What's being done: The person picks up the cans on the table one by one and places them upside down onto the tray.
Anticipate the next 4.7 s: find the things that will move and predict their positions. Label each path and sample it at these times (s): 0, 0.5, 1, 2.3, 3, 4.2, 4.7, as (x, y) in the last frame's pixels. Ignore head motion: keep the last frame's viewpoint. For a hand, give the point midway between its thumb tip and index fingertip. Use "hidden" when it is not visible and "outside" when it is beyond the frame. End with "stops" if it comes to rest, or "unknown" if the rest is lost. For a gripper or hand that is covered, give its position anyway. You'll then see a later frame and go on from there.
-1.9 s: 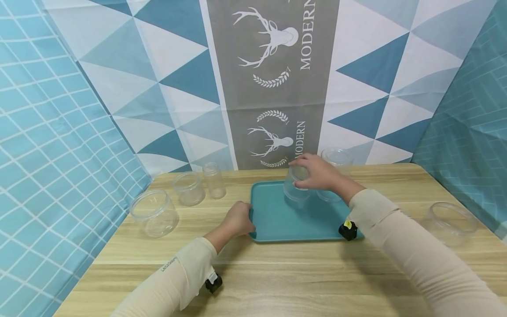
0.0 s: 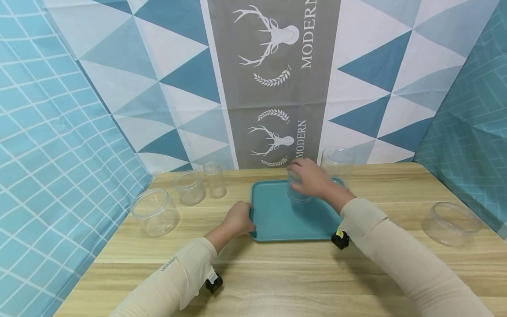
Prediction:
left hand: (247, 219) (247, 219) (252, 216) (239, 201) (223, 186) (210, 172) (211, 168)
right hand: (285, 177) (286, 184) (284, 200) (274, 213) (266, 220) (251, 226) (247, 227)

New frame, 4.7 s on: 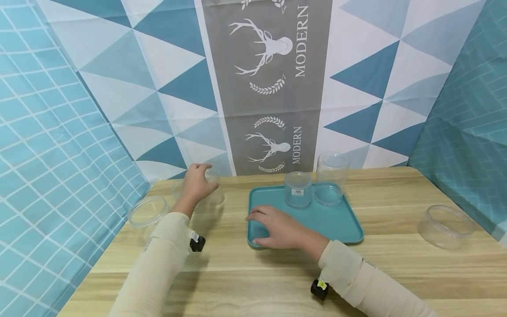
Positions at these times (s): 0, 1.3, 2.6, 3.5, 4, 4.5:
tall narrow clear jar: (213, 186) (215, 188) (221, 192) (235, 192) (244, 192) (258, 193)
left hand: (208, 175) (210, 177) (218, 180) (232, 183) (240, 183) (246, 183)
right hand: (244, 232) (243, 233) (246, 221) (255, 213) (262, 208) (274, 197)

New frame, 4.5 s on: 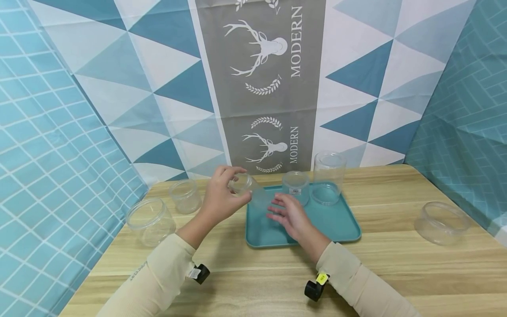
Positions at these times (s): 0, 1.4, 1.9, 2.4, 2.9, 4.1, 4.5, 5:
tall narrow clear jar: (254, 194) (275, 196) (279, 192) (277, 187) (272, 182) (268, 188) stops
left hand: (243, 183) (250, 201) (246, 209) (244, 215) (244, 219) stops
right hand: (271, 197) (294, 188) (296, 181) (289, 173) (279, 167) (258, 177) (253, 177) (251, 178)

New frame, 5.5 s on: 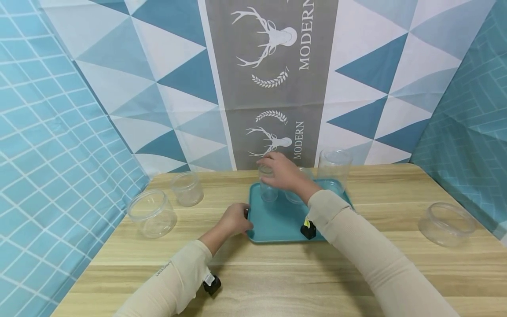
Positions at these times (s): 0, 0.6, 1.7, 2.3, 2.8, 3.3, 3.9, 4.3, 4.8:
left hand: (245, 218) (245, 218) (259, 221) (272, 225) (283, 227) (293, 232) (306, 240) (311, 241) (320, 244)
right hand: (254, 172) (256, 172) (286, 194) (322, 205) (358, 202) (388, 202) (412, 205) (428, 208) (436, 214)

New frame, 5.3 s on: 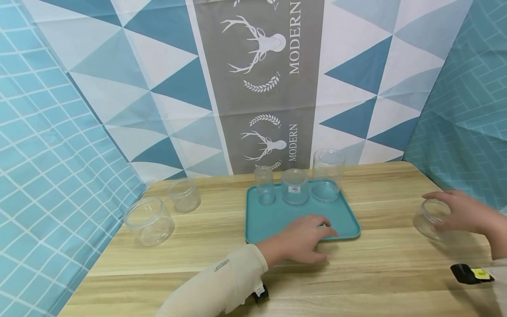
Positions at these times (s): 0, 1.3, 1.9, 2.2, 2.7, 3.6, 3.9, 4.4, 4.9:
wide clear jar: (440, 220) (431, 221) (416, 220) (410, 220) (398, 219) (371, 218) (364, 220) (360, 221) (348, 217)
left hand: (330, 248) (352, 233) (354, 229) (356, 227) (350, 216) (345, 203) (346, 206) (343, 208) (335, 205)
right hand: (430, 215) (422, 215) (406, 216) (402, 217) (395, 217) (373, 220) (368, 224) (365, 223) (372, 205)

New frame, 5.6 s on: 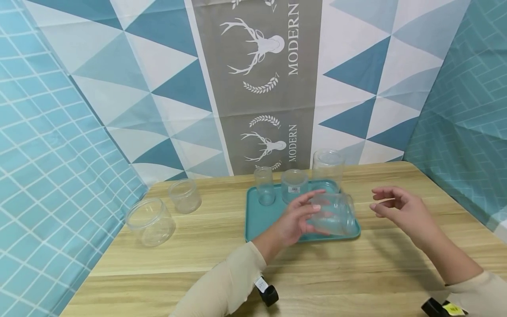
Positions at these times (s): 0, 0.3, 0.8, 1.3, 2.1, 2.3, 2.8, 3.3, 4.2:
wide clear jar: (332, 214) (323, 215) (309, 217) (292, 218) (270, 219) (269, 218) stops
left hand: (321, 200) (316, 203) (303, 206) (285, 207) (270, 210) (269, 211) (269, 212) (271, 213) (274, 212)
right hand: (371, 199) (363, 203) (357, 208) (355, 209) (352, 219) stops

